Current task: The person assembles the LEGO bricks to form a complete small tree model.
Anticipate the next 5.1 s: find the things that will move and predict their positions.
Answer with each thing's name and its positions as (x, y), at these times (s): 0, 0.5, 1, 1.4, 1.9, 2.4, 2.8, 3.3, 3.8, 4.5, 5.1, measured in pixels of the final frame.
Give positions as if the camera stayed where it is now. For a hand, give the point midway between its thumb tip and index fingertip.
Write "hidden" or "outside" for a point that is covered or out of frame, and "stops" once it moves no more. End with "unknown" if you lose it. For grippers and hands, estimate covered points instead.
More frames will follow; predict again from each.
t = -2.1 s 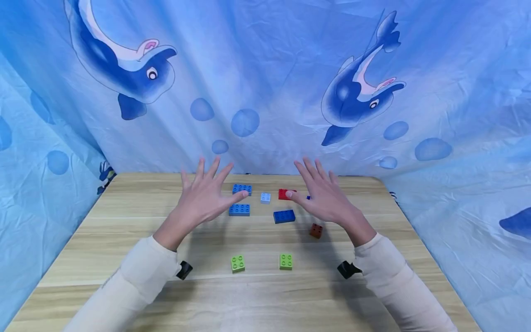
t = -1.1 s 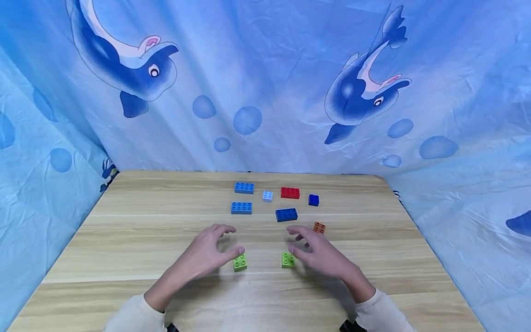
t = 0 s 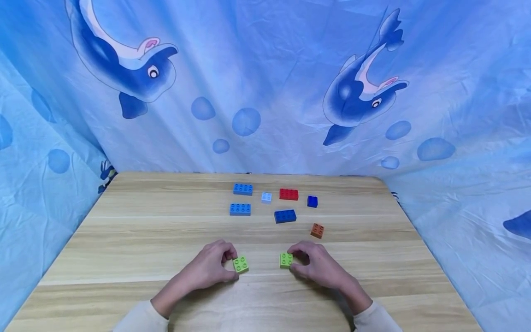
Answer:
lime green square brick: (241, 265) (250, 255) (259, 251) stops
lime green square brick: (286, 260) (278, 248) (263, 243) (262, 244) stops
orange square brick: (317, 231) (317, 231) (317, 231) (317, 231) (317, 231) (317, 231) (317, 231) (317, 230) (318, 229) (303, 228) (264, 239)
left hand: (231, 273) (241, 261) (251, 254) (251, 253) (252, 247) stops
right hand: (284, 264) (276, 251) (261, 245) (259, 247) (258, 245) (257, 245) (258, 246) (293, 226) (320, 233) (304, 232) (265, 241)

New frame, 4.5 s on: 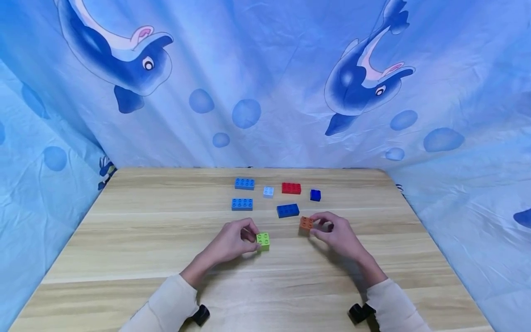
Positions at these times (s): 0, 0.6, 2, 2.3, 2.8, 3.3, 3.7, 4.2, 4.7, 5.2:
orange square brick: (306, 223) (266, 235) (262, 236) (263, 237) (262, 236) (262, 236) (261, 233) (263, 234) stops
blue rectangular brick: (242, 205) (242, 205) (242, 205) (242, 205) (243, 203) (238, 205) (240, 217) (247, 229) (250, 229) (252, 229)
left hand: (254, 245) (254, 244) (254, 239) (249, 212) (241, 203) (236, 206) (239, 219) (247, 232) (250, 232) (252, 233)
right hand: (307, 227) (267, 237) (261, 239) (261, 239) stops

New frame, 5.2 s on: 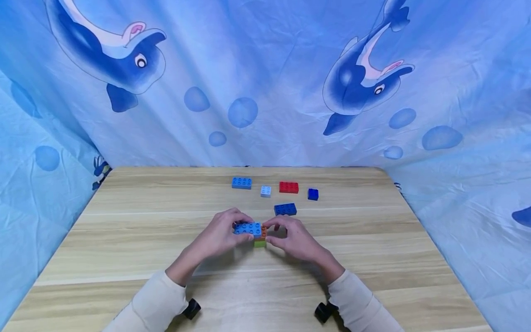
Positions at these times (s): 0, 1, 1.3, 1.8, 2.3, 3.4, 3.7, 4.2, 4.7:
dark blue rectangular brick: (285, 209) (285, 210) (283, 212) (276, 224) (273, 226) stops
left hand: (248, 233) (249, 232) (248, 232) (249, 232) (248, 231) (233, 228) stops
right hand: (259, 235) (279, 210) (278, 212) (271, 226) (265, 228) (265, 218) (288, 190) (292, 187) (290, 185)

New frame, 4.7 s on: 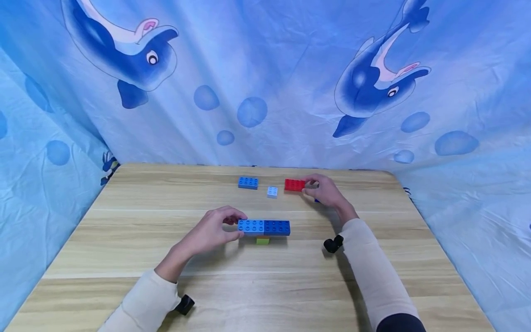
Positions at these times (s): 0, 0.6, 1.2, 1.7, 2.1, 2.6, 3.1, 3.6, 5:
red rectangular brick: (295, 185) (276, 199) (261, 222) stops
dark blue square brick: (317, 200) (317, 200) (317, 200) (317, 200) (317, 200) (317, 200) (317, 200) (317, 200) (306, 197)
right hand: (298, 186) (280, 202) (264, 223) (264, 225) (262, 225) (263, 225) (262, 226) (304, 197) (305, 198)

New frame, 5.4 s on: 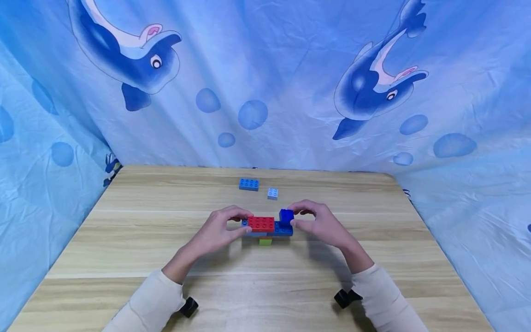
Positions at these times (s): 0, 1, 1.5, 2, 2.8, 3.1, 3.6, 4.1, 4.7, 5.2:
dark blue square brick: (286, 217) (278, 224) (278, 225) (280, 225) (280, 224) (280, 224) (281, 225) (282, 225) (284, 224) (281, 227)
blue rectangular brick: (249, 184) (249, 184) (249, 184) (249, 184) (250, 184) (249, 184) (253, 190) (264, 217) stops
left hand: (248, 226) (246, 227) (245, 216) (238, 183) (236, 183) (234, 183) (237, 192) (248, 219) stops
right hand: (285, 218) (276, 227) (275, 228) (277, 227) (277, 227) (276, 227) (278, 227) (278, 226) (277, 226) (271, 219)

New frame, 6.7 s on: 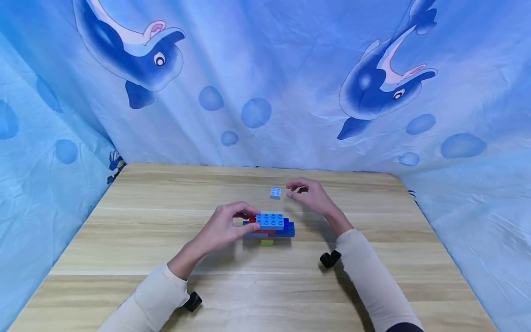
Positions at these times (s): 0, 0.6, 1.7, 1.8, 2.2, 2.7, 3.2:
blue rectangular brick: (256, 235) (256, 235) (256, 235) (256, 235) (256, 235) (256, 235) (260, 219)
dark blue rectangular brick: (283, 233) (283, 233) (283, 233) (283, 233) (283, 233) (283, 233) (282, 219)
red rectangular brick: (261, 231) (261, 231) (261, 231) (261, 231) (261, 231) (261, 231) (267, 212)
dark blue square brick: (285, 227) (285, 227) hidden hidden hidden hidden (282, 213)
blue rectangular brick: (270, 221) (270, 221) (263, 223) (263, 223) (269, 226) (269, 226) (271, 205)
pale blue square brick: (275, 193) (275, 192) (271, 217) (271, 217) (271, 217) (271, 215) (272, 196)
left hand: (255, 222) (255, 222) (255, 222) (256, 222) (264, 217) (263, 216) (261, 198)
right hand: (282, 191) (272, 194) (269, 219) (268, 219) (268, 220) (268, 218) (272, 199)

